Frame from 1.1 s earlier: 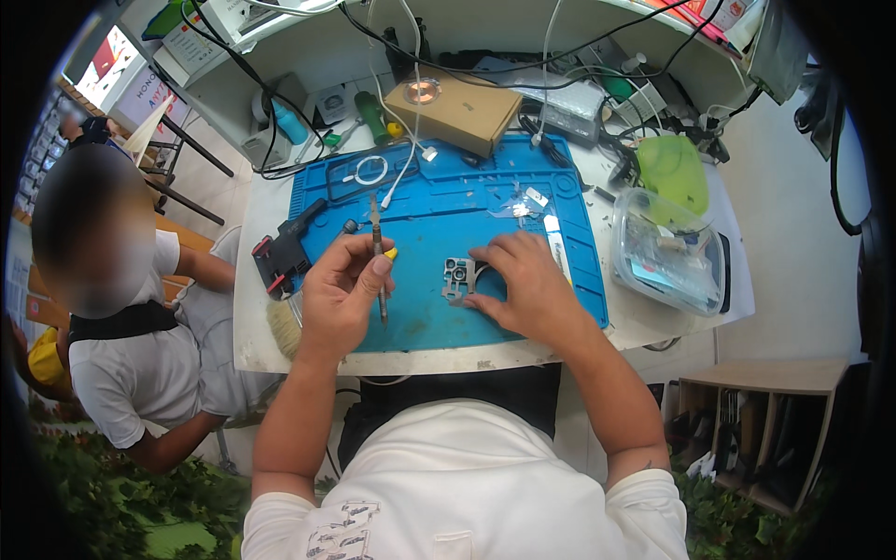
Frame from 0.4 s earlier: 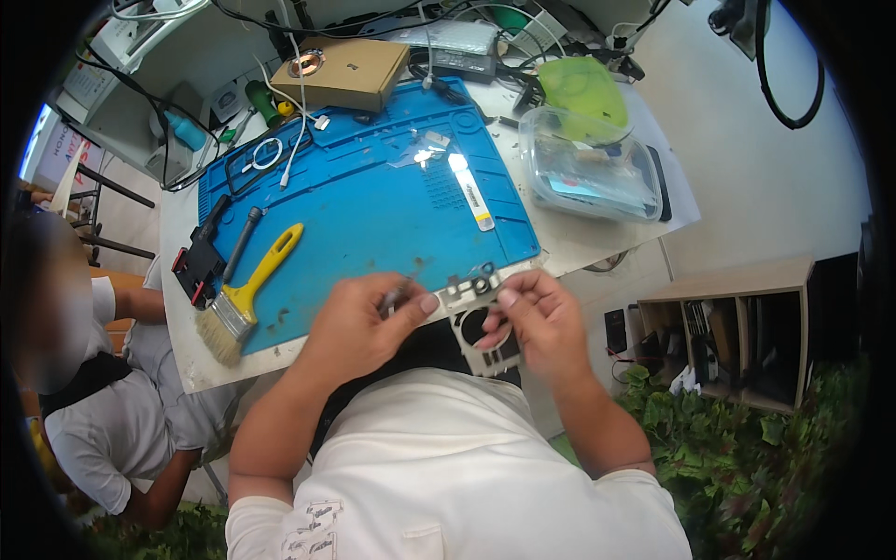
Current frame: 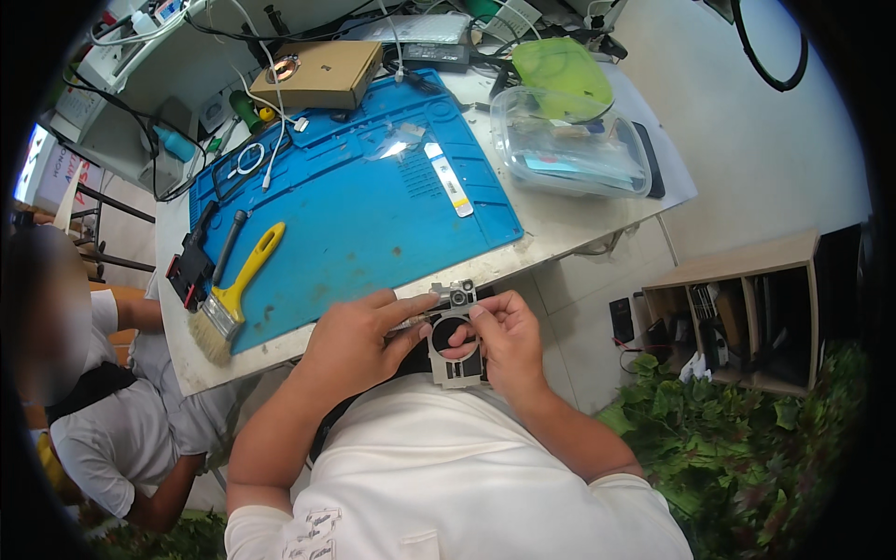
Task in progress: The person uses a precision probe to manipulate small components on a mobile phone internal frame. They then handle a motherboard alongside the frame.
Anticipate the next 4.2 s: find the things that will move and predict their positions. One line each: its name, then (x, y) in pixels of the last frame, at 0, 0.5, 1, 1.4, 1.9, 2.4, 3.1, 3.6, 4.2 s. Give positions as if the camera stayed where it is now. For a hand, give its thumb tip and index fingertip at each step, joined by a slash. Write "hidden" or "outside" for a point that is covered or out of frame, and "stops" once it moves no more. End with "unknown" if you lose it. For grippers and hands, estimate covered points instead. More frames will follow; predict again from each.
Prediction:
silver phone internal frame: (454, 336) (440, 344) (441, 345) (447, 341) (449, 338) (446, 338) (433, 340) stops
thin metal precision probe: (412, 322) (421, 324) (420, 321) (371, 225) (344, 237) stops
gray precision screwdriver: (228, 248) (228, 248) (228, 248) (228, 248) (224, 242) (191, 238) (430, 276) (445, 278) (440, 297)
left hand: (423, 332)/(433, 299) (428, 333)/(442, 300) (431, 331)/(441, 297) (358, 246)/(371, 221) (238, 234)/(234, 216) (189, 219)/(192, 179) (440, 289)/(441, 272) (447, 289)/(452, 274) (440, 298)/(455, 283)
right hand: (471, 306)/(474, 308) (471, 300)/(469, 310) (460, 289)/(463, 313) (468, 293)/(473, 314) (476, 288)/(484, 310) (472, 289)/(475, 306) (455, 293)/(464, 312) (458, 295)/(464, 310) (451, 297)/(461, 312)

